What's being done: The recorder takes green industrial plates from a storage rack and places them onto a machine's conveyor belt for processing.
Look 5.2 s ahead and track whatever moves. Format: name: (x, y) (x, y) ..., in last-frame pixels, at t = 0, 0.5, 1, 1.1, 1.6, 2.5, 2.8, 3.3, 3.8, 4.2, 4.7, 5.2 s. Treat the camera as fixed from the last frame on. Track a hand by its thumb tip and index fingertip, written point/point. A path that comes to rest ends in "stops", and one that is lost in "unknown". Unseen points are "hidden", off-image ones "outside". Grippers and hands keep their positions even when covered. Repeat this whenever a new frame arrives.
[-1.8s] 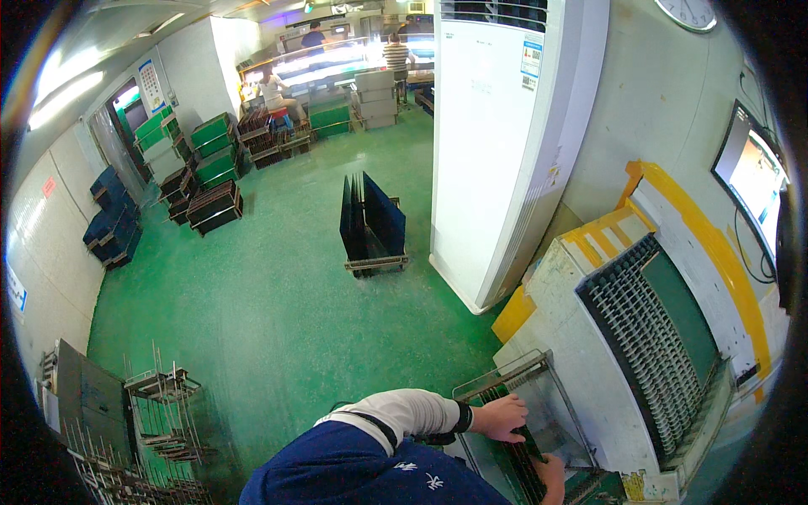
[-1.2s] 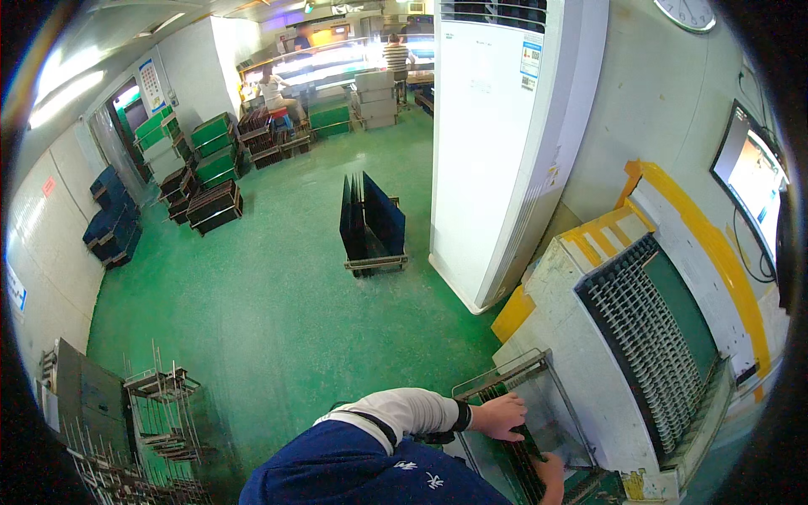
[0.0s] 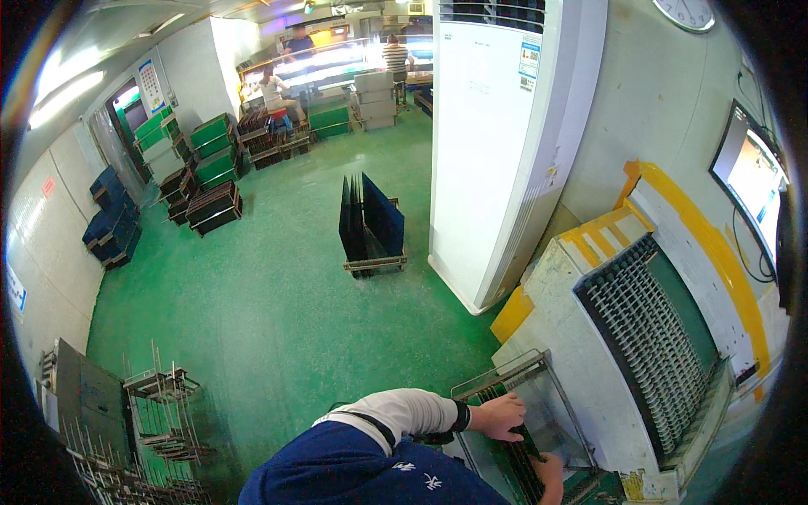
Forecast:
green rectangular plate: hidden hidden hidden hidden (526, 441) (523, 447) (521, 445) (526, 439) (594, 423) (654, 359) (665, 360) (679, 351)
right hand: (530, 460)/(536, 460) (530, 460)/(537, 460) (530, 459)/(536, 460) (529, 459)/(535, 460) (531, 460)/(539, 461) (530, 460)/(539, 459) (530, 462)/(537, 461) (541, 460)/(549, 457) (636, 459)/(646, 453) (659, 425)/(661, 417) (640, 403)/(649, 396) (655, 385)/(650, 382)

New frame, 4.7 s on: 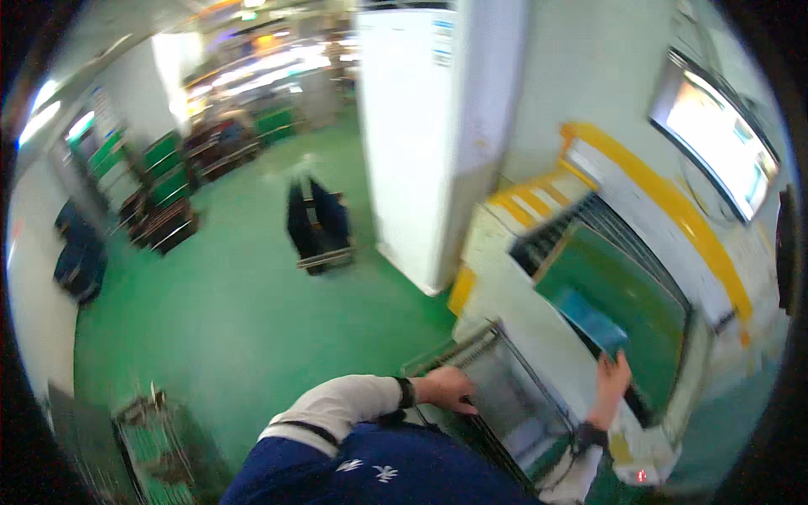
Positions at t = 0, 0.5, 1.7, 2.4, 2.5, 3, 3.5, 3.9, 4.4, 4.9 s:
green rectangular plate: (616, 309) (626, 301) (636, 271) stops
right hand: (606, 359)/(614, 352) (619, 339)/(613, 337) (544, 379)/(535, 381) (488, 438)/(489, 438) (491, 436)/(492, 437) stops

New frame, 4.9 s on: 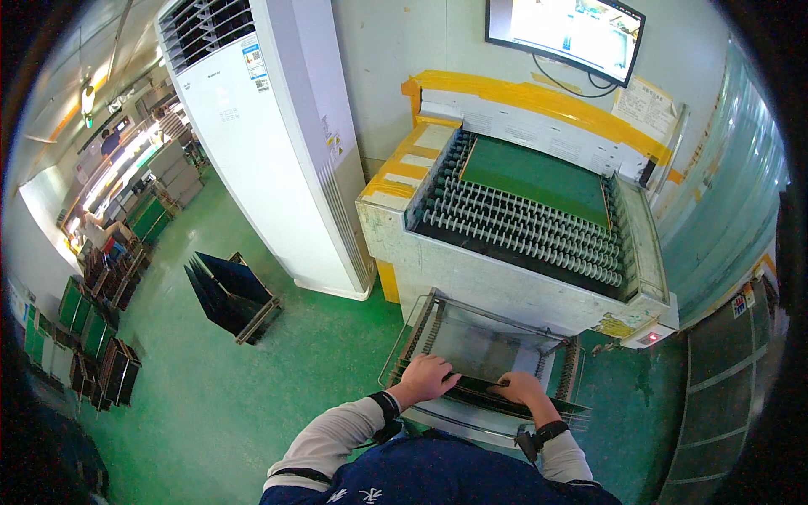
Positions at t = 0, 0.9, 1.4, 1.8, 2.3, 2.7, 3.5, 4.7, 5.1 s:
green rectangular plate: (477, 385) (477, 385) (479, 386) (484, 382) hidden hidden (469, 368) (534, 239) (529, 227)
left hand: (457, 378)/(443, 376) (458, 377)/(444, 375) (460, 378)/(445, 376) (470, 377)/(456, 370) (466, 385)/(457, 358) (466, 388)/(461, 363) (454, 397)/(453, 384) (463, 391)/(437, 379) (463, 391)/(438, 378)
right hand: (490, 391)/(501, 385) (490, 390)/(500, 385) (491, 390)/(502, 384) (511, 384)/(514, 377) (507, 369)/(516, 365) (510, 363)/(513, 364) (520, 373)/(529, 363) (555, 278)/(551, 278) (546, 269)/(530, 279)

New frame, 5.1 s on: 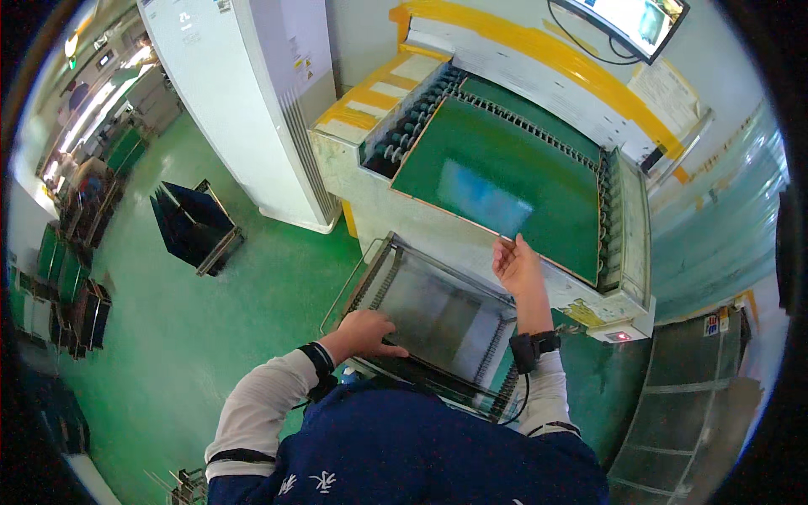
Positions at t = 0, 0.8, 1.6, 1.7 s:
right hand: (519, 234)/(499, 242) (491, 229)/(503, 209) (464, 316)/(469, 300) (462, 329)/(466, 315)

